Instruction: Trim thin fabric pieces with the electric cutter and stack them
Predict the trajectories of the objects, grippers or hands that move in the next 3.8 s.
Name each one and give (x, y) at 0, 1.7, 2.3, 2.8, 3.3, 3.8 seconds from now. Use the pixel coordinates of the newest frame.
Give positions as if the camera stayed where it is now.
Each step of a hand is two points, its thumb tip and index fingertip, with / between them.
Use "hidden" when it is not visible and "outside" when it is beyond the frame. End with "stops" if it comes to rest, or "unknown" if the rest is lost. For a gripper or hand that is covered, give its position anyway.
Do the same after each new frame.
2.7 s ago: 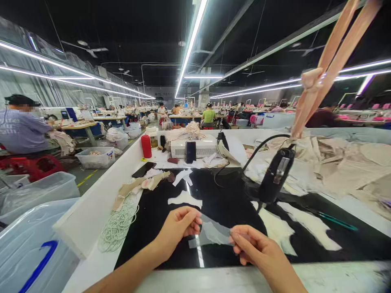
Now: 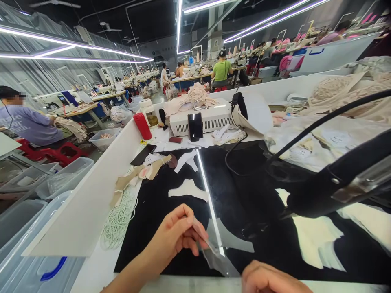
sheer translucent fabric piece: (219, 260) (221, 238) (220, 235) (218, 235) (220, 231) (221, 230)
left hand: (197, 216)/(189, 225) (215, 227)/(217, 238) (210, 229)/(211, 238) (208, 228)/(210, 236) (213, 233)/(219, 232) (215, 238)/(221, 234)

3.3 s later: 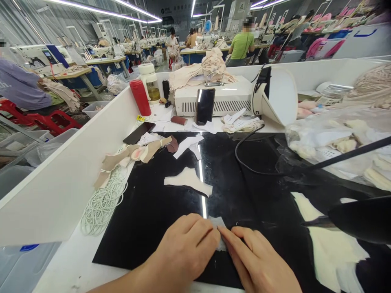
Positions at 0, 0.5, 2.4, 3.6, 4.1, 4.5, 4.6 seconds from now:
black electric cutter: (364, 220) (364, 220) hidden (327, 214) (317, 211) hidden hidden
sheer translucent fabric piece: (218, 231) (219, 230) (236, 256) (237, 256) (234, 255) (233, 247) (235, 248)
sheer translucent fabric piece: (218, 231) (219, 230) (236, 256) (237, 256) (234, 255) (233, 247) (235, 248)
left hand: (212, 235)/(219, 233) (213, 240)/(219, 234) (232, 267)/(227, 242) (232, 264)/(227, 243) (230, 262)/(227, 242) stops

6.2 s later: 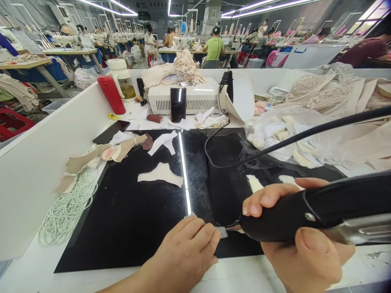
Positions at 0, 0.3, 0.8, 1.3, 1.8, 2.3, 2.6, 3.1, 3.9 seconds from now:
black electric cutter: (321, 213) (322, 216) (319, 219) (310, 204) (220, 220) (213, 225) (216, 225) (217, 224) (192, 231)
sheer translucent fabric piece: (217, 230) (219, 232) (218, 230) (214, 227) (189, 222) (187, 223) (187, 223) (187, 223) (182, 222)
left hand: (220, 258)/(219, 232) (220, 259)/(223, 236) (220, 253)/(222, 233) (201, 237)/(213, 227) (172, 241)/(174, 230) (172, 236)/(171, 241) (170, 238)/(169, 246) (166, 242)/(165, 251) (169, 245)/(166, 241)
right hand: (306, 227)/(302, 185) (294, 221)/(298, 185) (302, 229)/(299, 190) (266, 215)/(281, 177) (200, 233)/(217, 189) (201, 240)/(213, 193) (199, 243)/(213, 192) (202, 240)/(217, 194) (172, 259)/(184, 204)

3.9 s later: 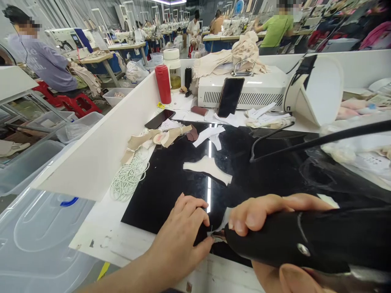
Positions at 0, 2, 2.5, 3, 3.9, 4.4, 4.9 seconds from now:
black electric cutter: (312, 243) (292, 254) (312, 255) (369, 236) (363, 248) (354, 239) (344, 229)
sheer translucent fabric piece: (225, 220) (227, 223) (229, 224) (234, 228) (240, 229) (240, 229) (236, 231)
left hand: (208, 235)/(207, 231) (200, 241)/(207, 241) (200, 239)/(210, 235) (218, 245)/(235, 217) (227, 256)/(243, 213) (224, 258)/(239, 218) (228, 257)/(242, 217)
right hand: (286, 263)/(281, 207) (298, 282)/(293, 218) (322, 275)/(315, 215) (358, 234)/(362, 193) outside unknown

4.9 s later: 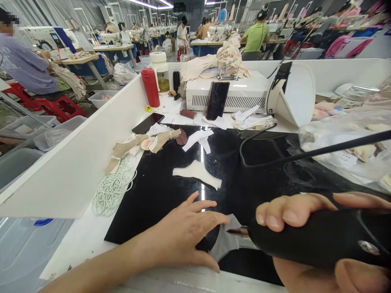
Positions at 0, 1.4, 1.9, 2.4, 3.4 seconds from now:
black electric cutter: (327, 240) hidden hidden (380, 255) (372, 231)
sheer translucent fabric piece: (228, 238) (228, 233) (229, 233) (220, 223) (219, 227)
left hand: (221, 268)/(232, 223) (222, 272)/(234, 224) (220, 270)/(231, 227) (190, 201)/(199, 209) (228, 271)/(231, 214)

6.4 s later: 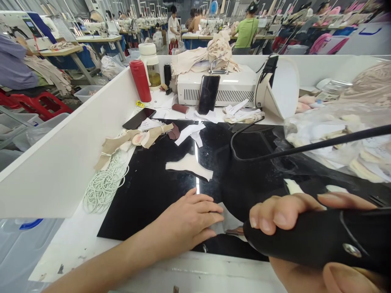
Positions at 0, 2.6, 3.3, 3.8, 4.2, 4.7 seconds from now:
black electric cutter: (324, 240) hidden outside outside outside hidden
sheer translucent fabric piece: (226, 221) (224, 224) (224, 223) (225, 221) (228, 222) (216, 220)
left hand: (217, 234)/(227, 223) (219, 253)/(226, 234) (221, 252)/(234, 233) (219, 251)/(233, 235) (220, 251)/(233, 235) (205, 208)/(208, 205)

